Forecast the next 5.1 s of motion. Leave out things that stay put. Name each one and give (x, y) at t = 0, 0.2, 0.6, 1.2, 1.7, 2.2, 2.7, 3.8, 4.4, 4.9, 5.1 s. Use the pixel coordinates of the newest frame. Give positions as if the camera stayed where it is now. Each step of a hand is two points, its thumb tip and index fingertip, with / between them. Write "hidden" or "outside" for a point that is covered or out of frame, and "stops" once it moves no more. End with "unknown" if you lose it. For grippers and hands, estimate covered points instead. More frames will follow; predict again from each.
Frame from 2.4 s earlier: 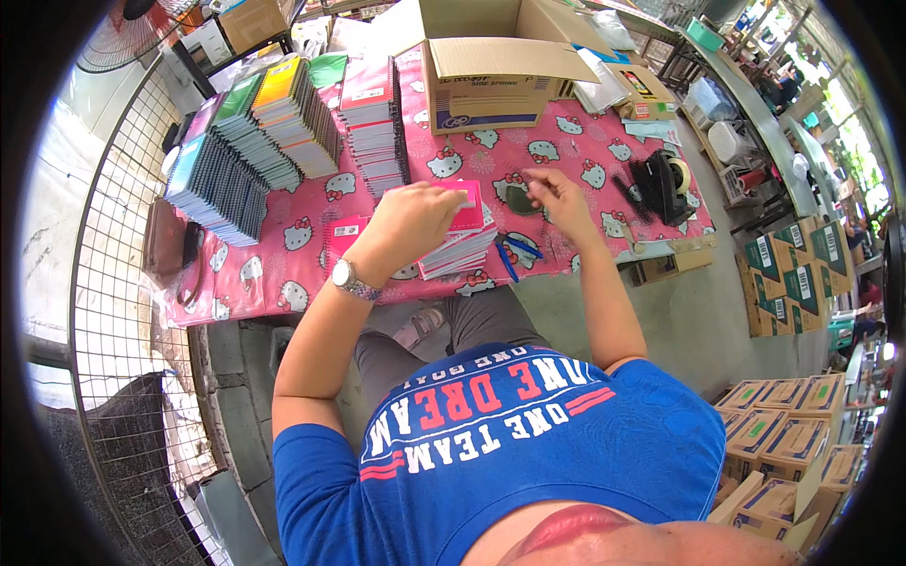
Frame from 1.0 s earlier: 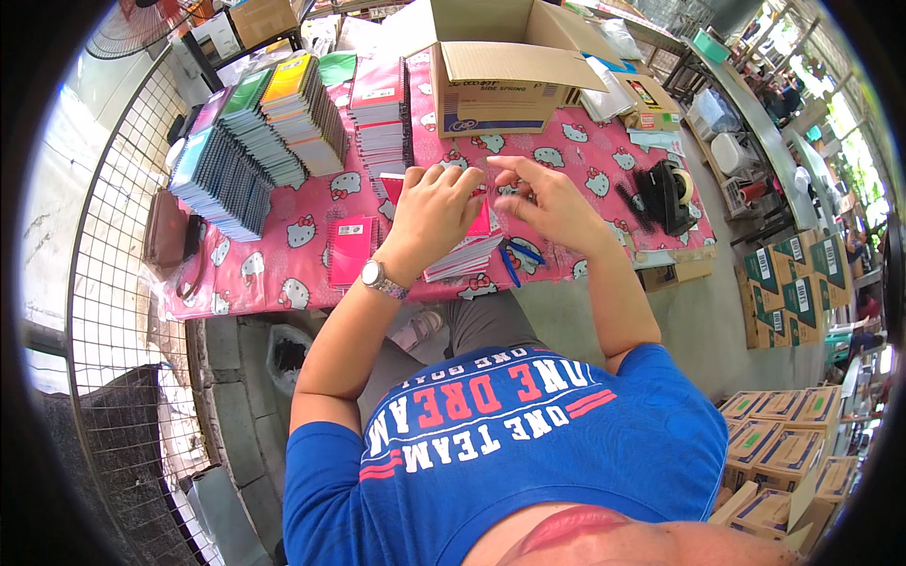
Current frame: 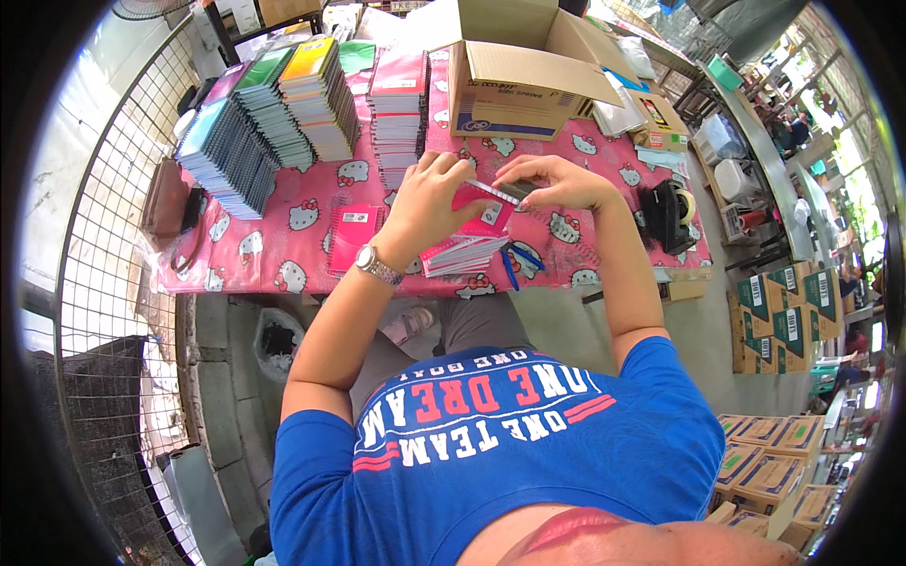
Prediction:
pink notebook: (470, 205) (467, 211) (453, 213) (453, 212) (460, 194) (466, 194) (346, 182) (347, 237) (355, 236) stops
blue-handled pliers: (517, 260) (517, 260) (517, 260) (517, 260) (512, 258) (460, 223) (542, 221) (505, 263) stops
dark green rubber pad: (517, 188) (510, 181) (484, 178) (484, 173) (517, 215) stops
thin spiral binding coil: (528, 211) (518, 210) (472, 196) (463, 192) (465, 177) (469, 179) (348, 177) (369, 238) (381, 236) stops
thin spiral binding coil: hidden hidden hidden hidden hidden hidden hidden (584, 187) (581, 205) (547, 216) (527, 208)
left hand: (481, 204)/(469, 178) (467, 202)/(459, 176) (446, 196)/(442, 175) (445, 192)/(439, 172) (439, 183)/(439, 175) (440, 196)/(437, 183) (354, 173)/(357, 157) (385, 258)/(360, 262) (380, 281)/(365, 282) (464, 242)/(474, 226) (459, 245)/(469, 228)
right hand: (545, 196)/(504, 180) (528, 197)/(492, 177) (510, 181)/(471, 169) (507, 177)/(474, 164) (503, 263)/(527, 235) (470, 247)/(475, 197) (528, 221)/(529, 196) (580, 204)/(584, 189) (573, 205)/(575, 196) (534, 209)/(527, 192) (519, 208)/(513, 195)

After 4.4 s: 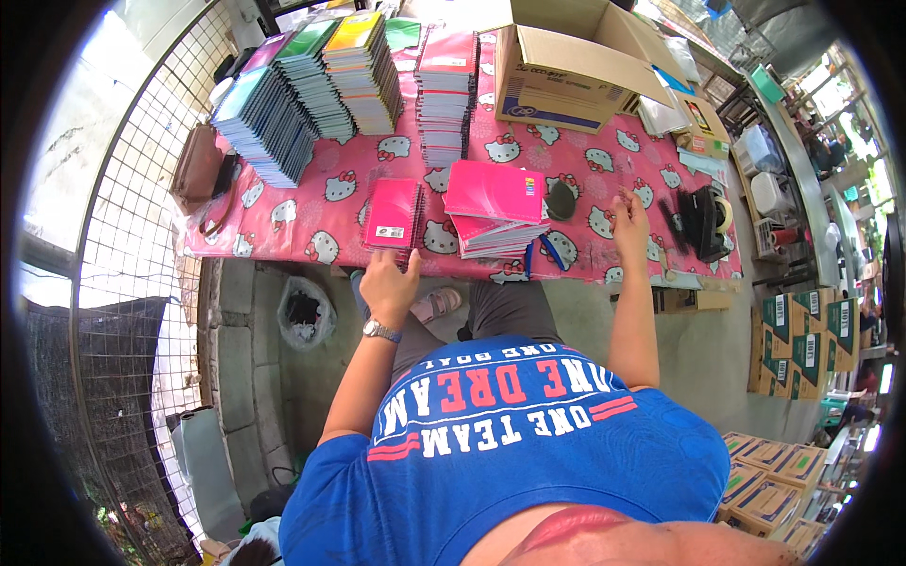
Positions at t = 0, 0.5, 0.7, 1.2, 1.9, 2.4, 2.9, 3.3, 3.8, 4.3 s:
pink notebook: (495, 191) (497, 194) (489, 193) (507, 173) (499, 166) (497, 165) (496, 165) (504, 163) (514, 182) (509, 177)
dark green rubber pad: (561, 201) (561, 201) (561, 201) (561, 201) (561, 201) (561, 201) (561, 201) (559, 201) (584, 162) (539, 147)
thin spiral binding coil: (623, 200) (592, 207) (573, 196) (565, 184) (578, 175) (566, 181) (561, 179) (558, 188) (557, 183) (522, 159)
left hand: (414, 257)/(399, 257) (505, 225)/(517, 210) (499, 227)/(511, 211) (529, 177)/(526, 162) (544, 177)/(529, 160) (542, 181)/(530, 164) (533, 183)/(533, 161) (534, 182)/(529, 164) (527, 185)/(514, 159) (496, 167)/(486, 146)
right hand: (614, 199)/(617, 190) (578, 198)/(573, 180) (563, 196)/(558, 182) (568, 201)/(570, 178) (561, 175)/(556, 159) (557, 179)/(544, 166) (560, 182)/(552, 153) (558, 213)/(556, 196) (590, 169)/(556, 159) (573, 157)/(534, 145)

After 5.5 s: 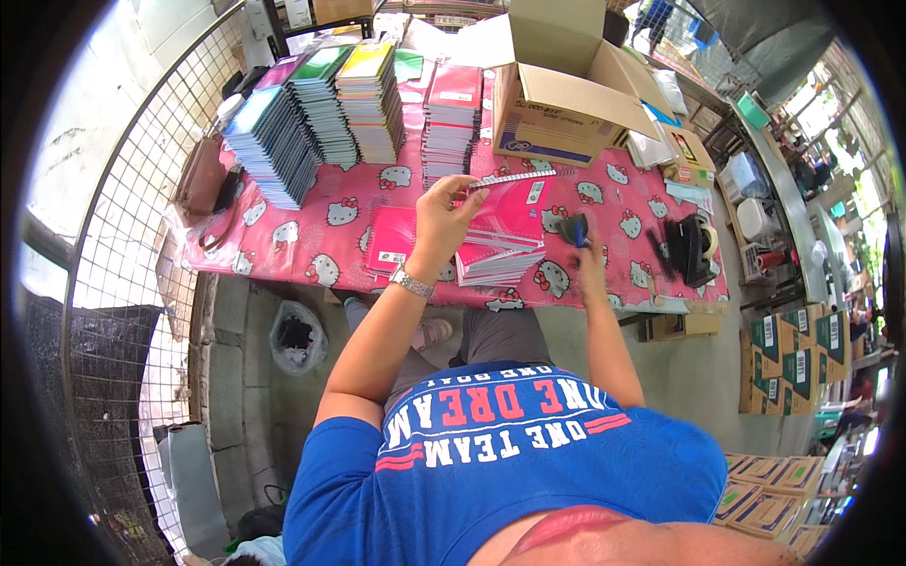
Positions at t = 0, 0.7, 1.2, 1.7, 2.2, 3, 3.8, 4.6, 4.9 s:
pink notebook: (507, 195) (501, 191) (391, 234) stops
pink notebook: (501, 226) (501, 226) (501, 226) (501, 226) (506, 213) (491, 200) (497, 195) (491, 199) (486, 202)
blue-handled pliers: (579, 233) (488, 230) (561, 243) (542, 276) stops
thin spiral binding coil: (517, 175) (504, 175) (371, 228) stops
thin spiral binding coil: hidden hidden hidden hidden (650, 249) (583, 215) (591, 201) (551, 211) (537, 211)
left hand: (480, 192)/(476, 183) (466, 200)/(469, 191) (371, 240)/(365, 233) (366, 258)/(353, 253) (502, 249)/(508, 231) (527, 208)/(508, 194) (526, 206)/(517, 188) (522, 208)/(523, 192) (520, 214)/(521, 196)
right hand: (569, 250)/(582, 231) (507, 270)/(504, 217) (553, 265)/(561, 236) (639, 253)/(651, 252) (647, 261)/(654, 256) (576, 213)/(575, 196) (588, 205)/(589, 194) (544, 218)/(540, 187) (551, 202)/(538, 175)

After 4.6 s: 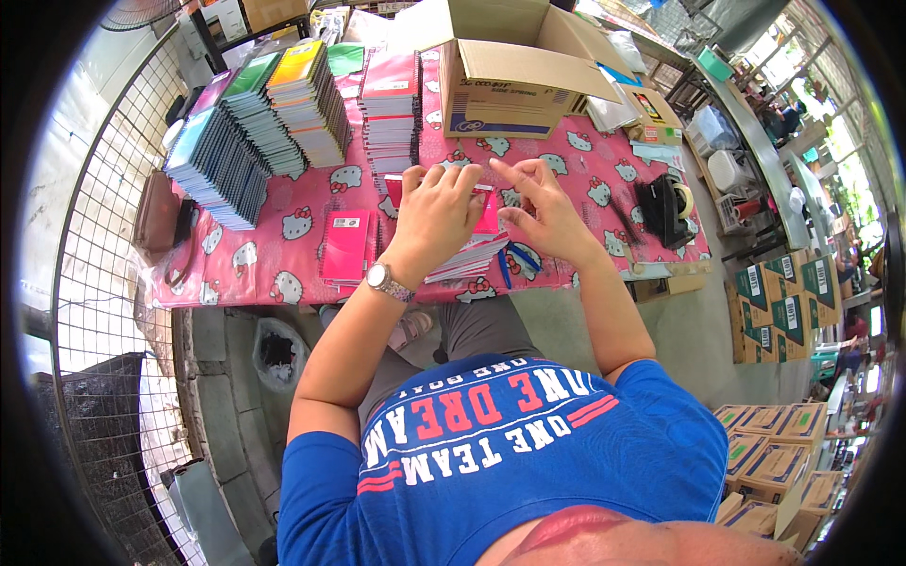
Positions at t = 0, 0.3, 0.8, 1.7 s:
pink notebook: (439, 194) (434, 198) (446, 205) (458, 206)
dark green rubber pad: (528, 208) (529, 195) (531, 171) (477, 174)
thin spiral binding coil: (511, 194) (496, 195) (488, 196) (466, 187)
left hand: (479, 195)/(478, 177) (478, 201)/(477, 181) (466, 208)/(451, 182) (450, 192)/(441, 170)
right hand: (505, 203)/(496, 169) (511, 184)/(493, 156) (525, 179)/(497, 163) (521, 175)/(479, 166)

